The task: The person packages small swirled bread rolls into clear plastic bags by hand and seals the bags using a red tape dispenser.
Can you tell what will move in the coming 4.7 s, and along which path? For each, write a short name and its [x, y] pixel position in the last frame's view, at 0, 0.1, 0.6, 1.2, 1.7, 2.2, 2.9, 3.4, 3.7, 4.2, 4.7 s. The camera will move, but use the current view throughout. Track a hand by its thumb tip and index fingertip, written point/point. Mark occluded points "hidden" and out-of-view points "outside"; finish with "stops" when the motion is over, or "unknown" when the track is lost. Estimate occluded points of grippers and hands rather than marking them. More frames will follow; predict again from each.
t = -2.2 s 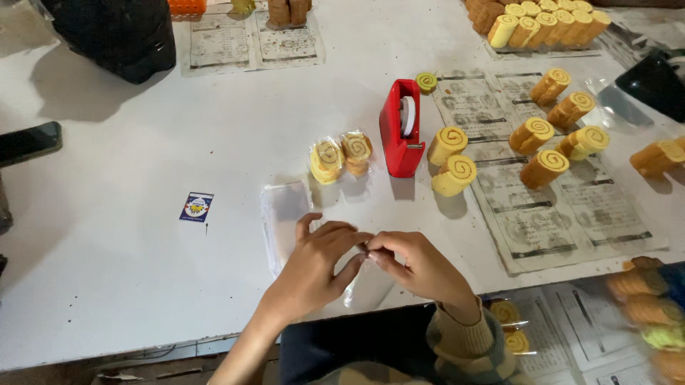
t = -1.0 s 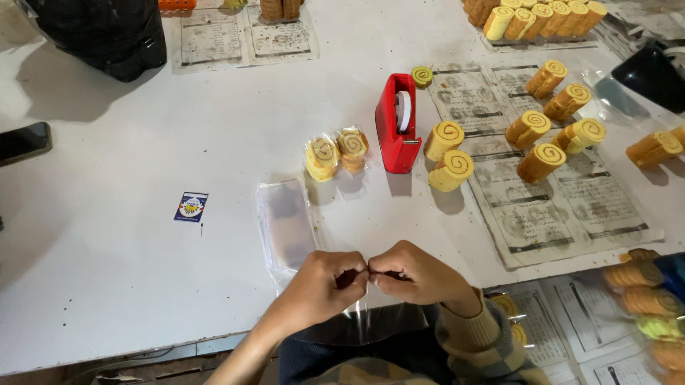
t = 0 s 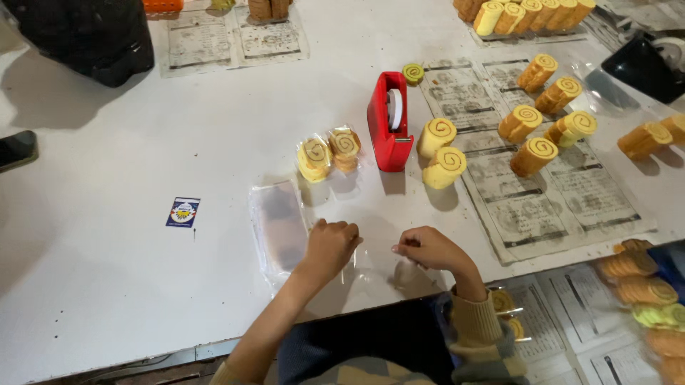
clear plastic wrapper: [372, 262] [380, 240] [382, 244] [389, 232] [384, 246] [397, 236] [392, 220] [387, 221] [381, 248] [382, 262] [402, 256]
left hand: [355, 238]/[352, 237] [357, 239]/[348, 240] [378, 257]/[376, 233] [380, 197]/[368, 180] [379, 195]/[363, 177] [380, 186]/[378, 186] [400, 244]/[387, 211] [387, 228]/[391, 226] [375, 245]/[379, 249] [374, 246]/[378, 247] [374, 240]/[388, 221]
right hand: [399, 250]/[405, 259] [405, 246]/[408, 253] [396, 237]/[414, 243] [413, 244]/[425, 251] [408, 256]/[416, 271] [425, 238]/[428, 249] [414, 201]/[414, 212] [442, 213]/[399, 187] [391, 241]/[371, 213] [386, 239]/[386, 238] [400, 240]/[396, 242]

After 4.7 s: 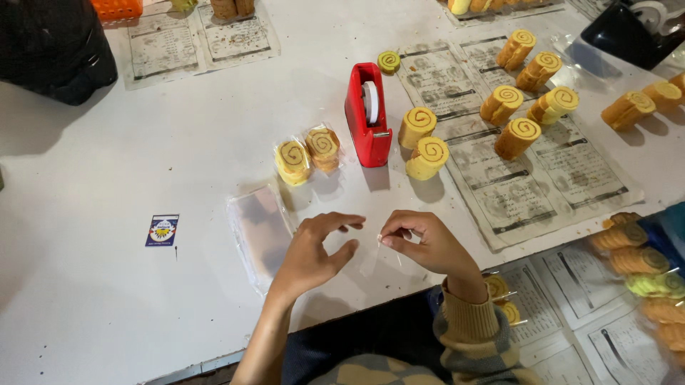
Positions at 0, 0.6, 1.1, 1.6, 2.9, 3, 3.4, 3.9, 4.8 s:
clear plastic wrapper: [385, 257] [377, 266] [373, 248] [378, 197] [368, 196] [369, 194] [366, 191] [363, 193] [388, 223]
left hand: [354, 243]/[366, 223] [370, 241]/[367, 250] [371, 219]/[375, 228] [369, 151]/[370, 150] [373, 141]/[375, 139] [373, 143]/[375, 141] [374, 147]/[374, 139] [369, 150]/[376, 135] [346, 181]/[348, 181]
right hand: [382, 239]/[378, 242] [380, 241]/[383, 248] [380, 225]/[378, 230] [379, 156]/[378, 154] [375, 151]/[375, 152] [377, 150]/[376, 153] [379, 148]/[375, 152] [373, 147]/[373, 152] [375, 202]/[375, 193]

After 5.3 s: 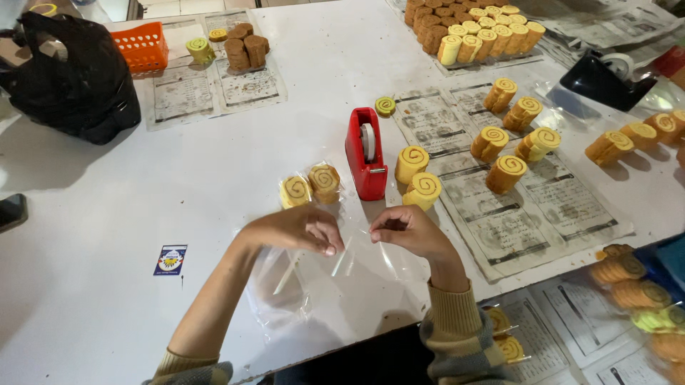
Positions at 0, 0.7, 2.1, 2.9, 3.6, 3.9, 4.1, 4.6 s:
clear plastic wrapper: [383, 251] [381, 256] [368, 243] [366, 266] stops
clear plastic wrapper: [310, 267] [322, 309] hidden hidden hidden hidden hidden hidden
yellow swirled bread roll slice: [426, 186] [426, 186] [426, 186] [422, 183] [370, 262] [363, 265] [362, 262] [369, 265]
left hand: [336, 252]/[341, 247] [346, 287]/[348, 288] [352, 247]/[362, 245] [364, 299]/[367, 296] [358, 299]/[366, 293] [358, 300]/[361, 304] [369, 313]/[362, 302] [363, 306]/[362, 304]
right hand: [370, 237]/[369, 232] [372, 232]/[378, 239] [401, 222]/[378, 225] [415, 201]/[422, 169] [369, 279]/[363, 247] [366, 283]/[358, 250] [361, 281]/[358, 248] [368, 284]/[368, 250]

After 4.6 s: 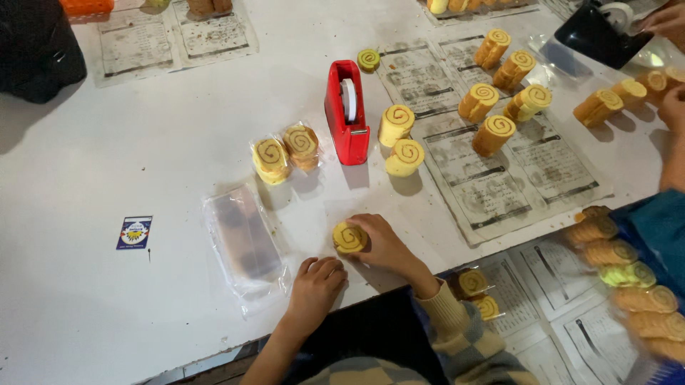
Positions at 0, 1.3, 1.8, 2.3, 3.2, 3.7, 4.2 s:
clear plastic wrapper: [349, 241] [351, 221] [350, 220] [351, 228] stops
left hand: [343, 279]/[342, 278] [341, 232]/[336, 228] [332, 208]/[332, 203] [340, 233]/[340, 235] [344, 250]/[346, 241] stops
right hand: [348, 257]/[348, 221] [342, 260]/[343, 236] [343, 261]/[345, 238] [342, 263]/[346, 237] [377, 177]/[375, 165] [357, 118]/[364, 127] [359, 137]/[361, 145]

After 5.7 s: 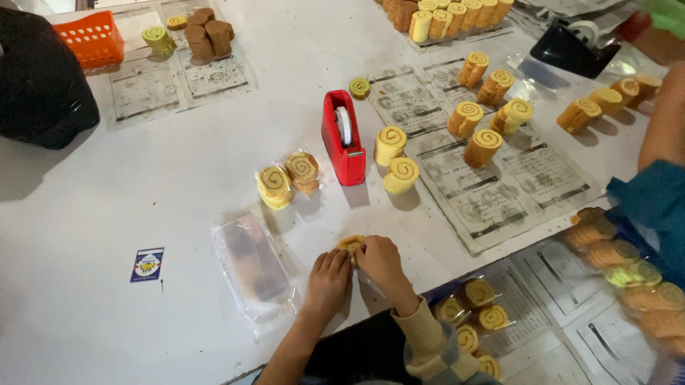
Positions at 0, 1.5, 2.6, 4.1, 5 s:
clear plastic wrapper: [351, 248] [323, 244] [304, 229] stops
clear plastic wrapper: hidden hidden [350, 244] [370, 264] [373, 248]
yellow swirled bread roll slice: [351, 247] [323, 244] [304, 230] stops
yellow swirled bread roll slice: [404, 170] [404, 170] [404, 170] [372, 257] [375, 252]
left hand: [350, 267]/[351, 258] [302, 264]/[295, 247] [371, 309]/[362, 287] [372, 291]/[371, 290] [361, 256]/[360, 255]
right hand: [356, 249]/[363, 258] [331, 244]/[331, 222] [365, 246]/[367, 254] [369, 282]/[367, 230] [364, 296]/[371, 261]

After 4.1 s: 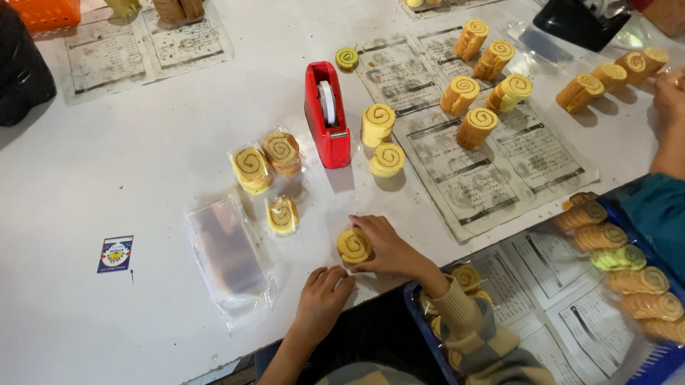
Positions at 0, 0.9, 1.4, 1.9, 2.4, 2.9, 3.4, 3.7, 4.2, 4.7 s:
clear plastic wrapper: [351, 255] [355, 236] [353, 235] [356, 238] [355, 244] stops
left hand: [352, 282]/[351, 281] [342, 244]/[342, 244] [328, 212]/[328, 209] [347, 250]/[351, 249] [347, 259]/[350, 250] [346, 263]/[352, 249] [347, 263]/[350, 252] [346, 264]/[350, 251] [350, 261]/[352, 248] [351, 260]/[351, 250]
right hand: [350, 272]/[349, 218] [345, 287]/[352, 251] [344, 288]/[349, 252] [350, 281]/[349, 250] [364, 261]/[365, 252] [335, 121]/[352, 135] [340, 144]/[344, 151] [341, 148]/[345, 154] [359, 237]/[358, 237] [363, 247]/[367, 243]

